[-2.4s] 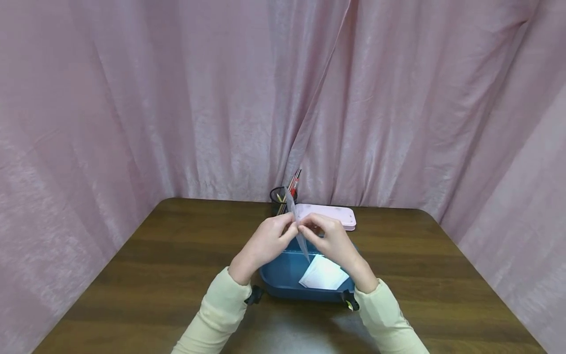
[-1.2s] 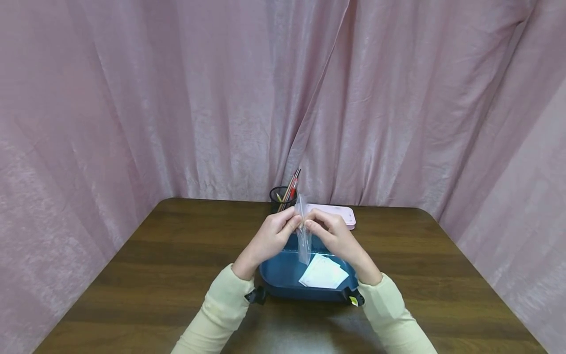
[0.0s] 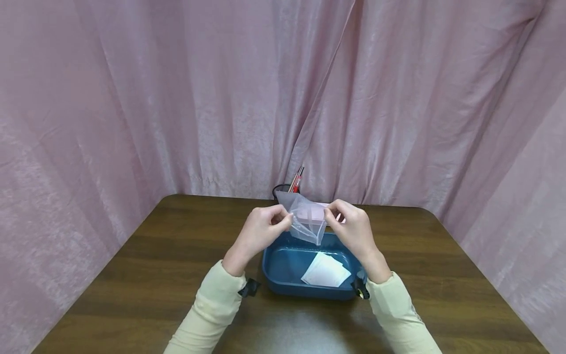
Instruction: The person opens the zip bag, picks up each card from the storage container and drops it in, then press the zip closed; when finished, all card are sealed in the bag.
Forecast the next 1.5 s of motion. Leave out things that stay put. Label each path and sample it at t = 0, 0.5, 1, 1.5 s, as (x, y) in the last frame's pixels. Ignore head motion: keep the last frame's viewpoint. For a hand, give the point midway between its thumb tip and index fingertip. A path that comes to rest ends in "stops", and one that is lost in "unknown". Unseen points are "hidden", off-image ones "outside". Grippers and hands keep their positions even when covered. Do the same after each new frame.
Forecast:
left hand: (288, 221) (303, 221) (307, 214) (307, 231)
right hand: (324, 211) (308, 221) (311, 229) (308, 226)

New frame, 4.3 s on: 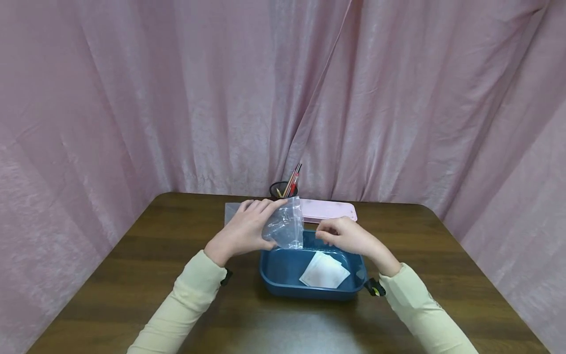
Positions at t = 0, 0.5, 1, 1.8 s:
right hand: (313, 238) (310, 264) (311, 278) (304, 266)

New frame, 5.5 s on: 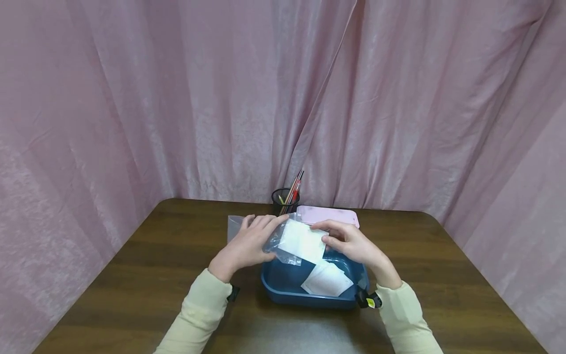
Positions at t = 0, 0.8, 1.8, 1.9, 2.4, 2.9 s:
clear plastic zip bag: (265, 239) (272, 241) (277, 242) (277, 243) (278, 242) (267, 243)
white paper card: (302, 241) (299, 242) (293, 243) (289, 244) (279, 244) (268, 245)
left hand: (281, 237) (288, 240) (292, 241) (292, 242) (292, 241) (281, 240)
right hand: (312, 233) (315, 230) (310, 238) (308, 239) (311, 240) (317, 254)

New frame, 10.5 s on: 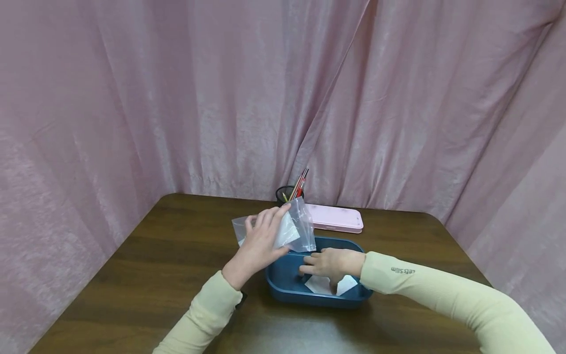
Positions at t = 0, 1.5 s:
white paper card: (326, 283) (325, 254)
right hand: (312, 284) (326, 241)

